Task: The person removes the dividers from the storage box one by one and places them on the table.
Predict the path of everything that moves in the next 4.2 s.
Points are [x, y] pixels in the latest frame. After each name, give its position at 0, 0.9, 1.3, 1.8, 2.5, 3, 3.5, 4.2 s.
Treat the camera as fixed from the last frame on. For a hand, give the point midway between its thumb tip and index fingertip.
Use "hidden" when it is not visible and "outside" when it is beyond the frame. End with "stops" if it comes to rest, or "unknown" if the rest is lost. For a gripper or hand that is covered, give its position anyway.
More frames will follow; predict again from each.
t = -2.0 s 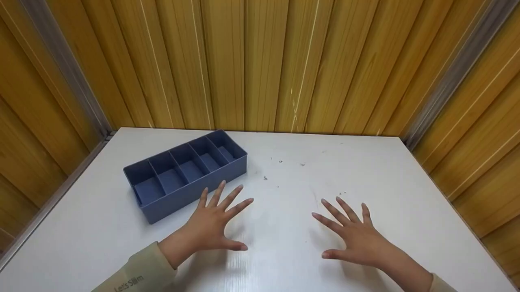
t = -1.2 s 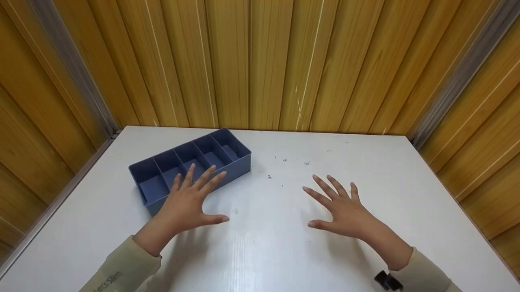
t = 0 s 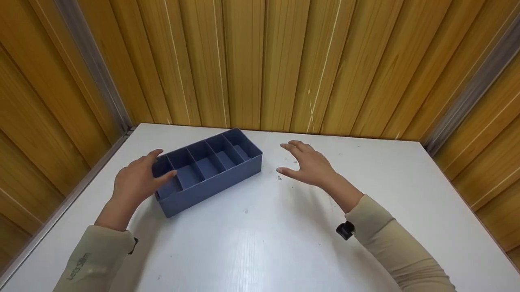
left hand: [172, 166] [152, 171] [156, 182] [156, 183] [156, 183] [155, 186] [157, 185] [160, 178]
right hand: [284, 160] [263, 143] [259, 142] [259, 145] [258, 148] [259, 149] [262, 152] [268, 158]

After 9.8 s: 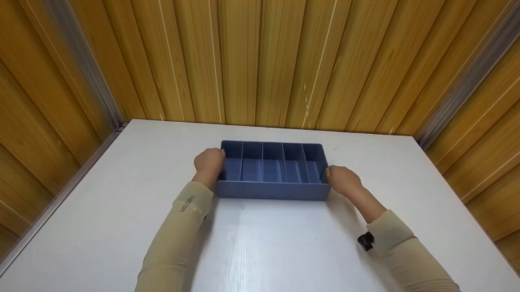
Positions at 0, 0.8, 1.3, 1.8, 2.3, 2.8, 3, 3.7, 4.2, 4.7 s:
right hand: [333, 177] [336, 178] [336, 178] [336, 177] [331, 167] [315, 172] stops

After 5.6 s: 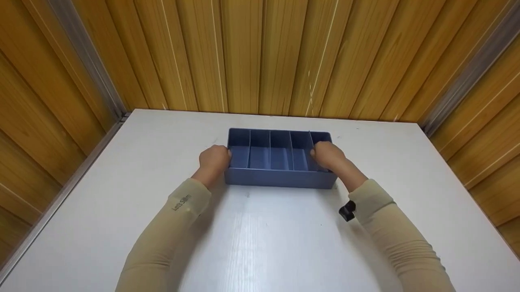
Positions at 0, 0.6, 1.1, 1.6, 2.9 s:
right hand: [320, 158] [321, 156] [322, 154] [323, 152] [327, 146]

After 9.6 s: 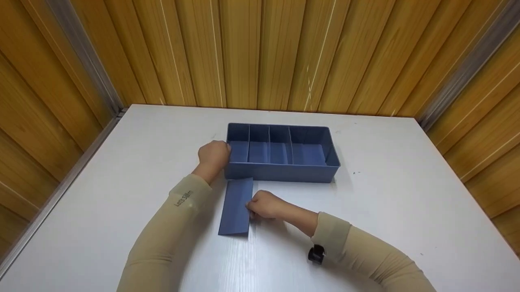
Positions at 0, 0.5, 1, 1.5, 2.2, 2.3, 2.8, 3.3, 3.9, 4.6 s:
right hand: [255, 214] [254, 214] [253, 216] [253, 216] [255, 216] [255, 216] [262, 198] [288, 159] [297, 150] [298, 154]

